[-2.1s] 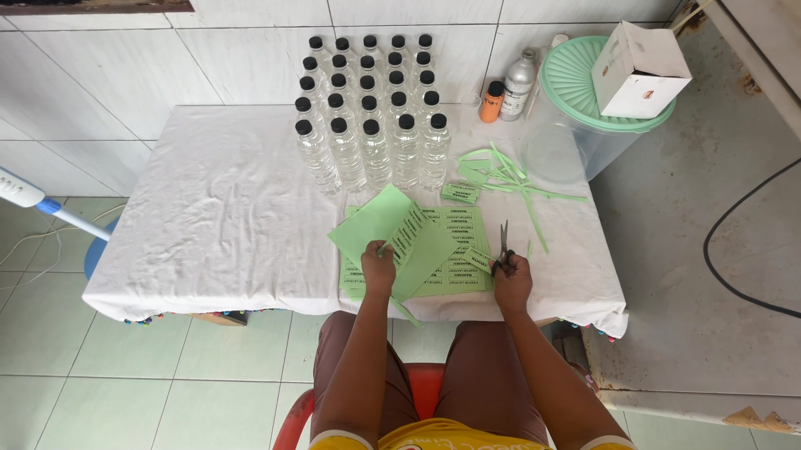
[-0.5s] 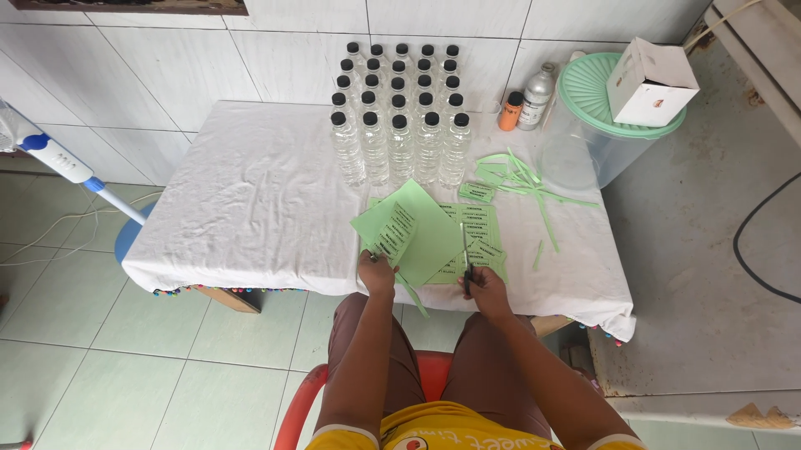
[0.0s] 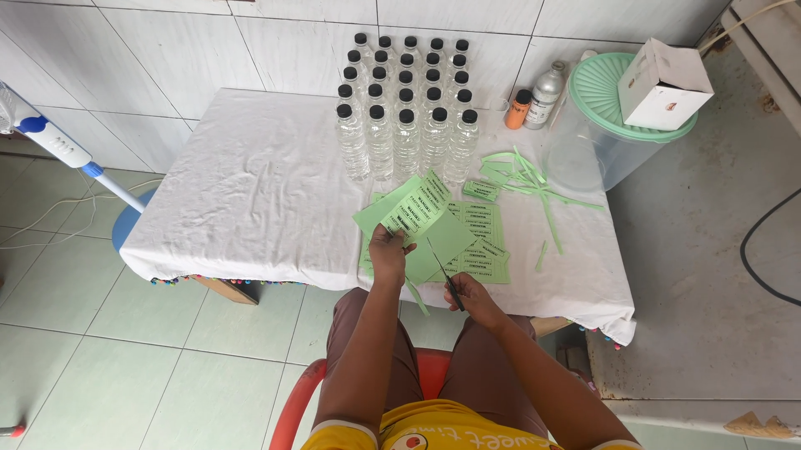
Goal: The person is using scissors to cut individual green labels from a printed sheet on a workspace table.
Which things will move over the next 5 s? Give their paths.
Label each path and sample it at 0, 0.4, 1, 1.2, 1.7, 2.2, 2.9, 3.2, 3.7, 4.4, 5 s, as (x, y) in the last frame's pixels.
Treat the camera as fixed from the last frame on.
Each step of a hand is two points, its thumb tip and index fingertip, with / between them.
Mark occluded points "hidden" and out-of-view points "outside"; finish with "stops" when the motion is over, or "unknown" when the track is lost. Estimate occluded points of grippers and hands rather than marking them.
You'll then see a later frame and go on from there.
green printed label strip: (417, 207) (443, 217) (454, 226) stops
left hand: (399, 233)/(397, 222) (421, 237)/(421, 227) (432, 241)/(432, 232) stops

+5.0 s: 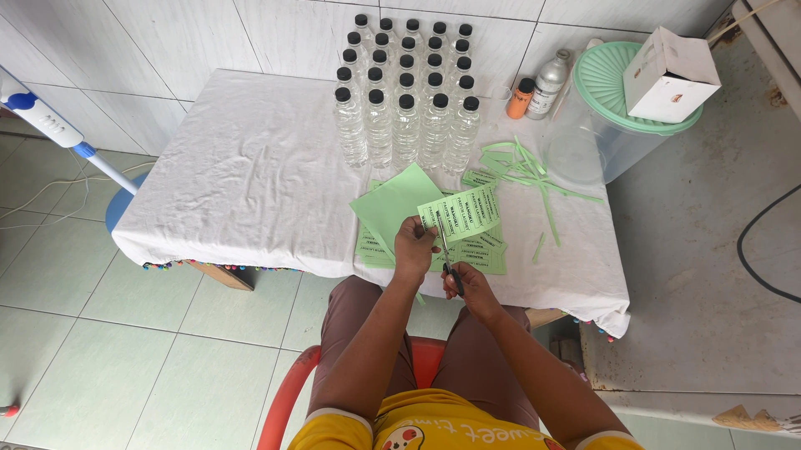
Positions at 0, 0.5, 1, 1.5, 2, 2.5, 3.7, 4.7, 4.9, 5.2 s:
green printed label strip: (459, 215) (466, 217) (466, 215) (464, 217) (447, 222) stops

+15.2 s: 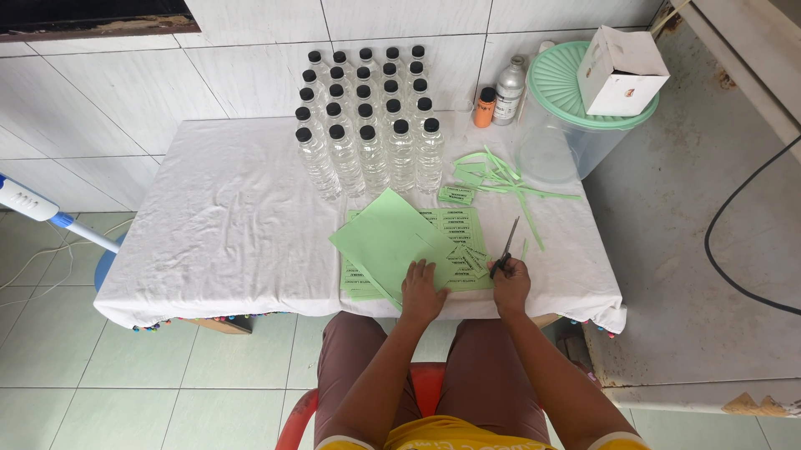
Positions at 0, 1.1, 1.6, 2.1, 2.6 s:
black-handled scissors: (506, 254) (487, 253) (500, 254) (471, 256) (437, 275)
green printed label strip: (429, 255) (419, 241) (455, 261) (430, 223) (435, 219)
left hand: (448, 289)/(434, 265) (408, 248)/(409, 240) (429, 266)/(428, 264) (409, 247)/(406, 244) (417, 244)/(409, 241)
right hand: (487, 260)/(499, 260) (470, 261)/(477, 257) (476, 260)/(491, 256) (460, 269)/(464, 266) (435, 292)/(434, 282)

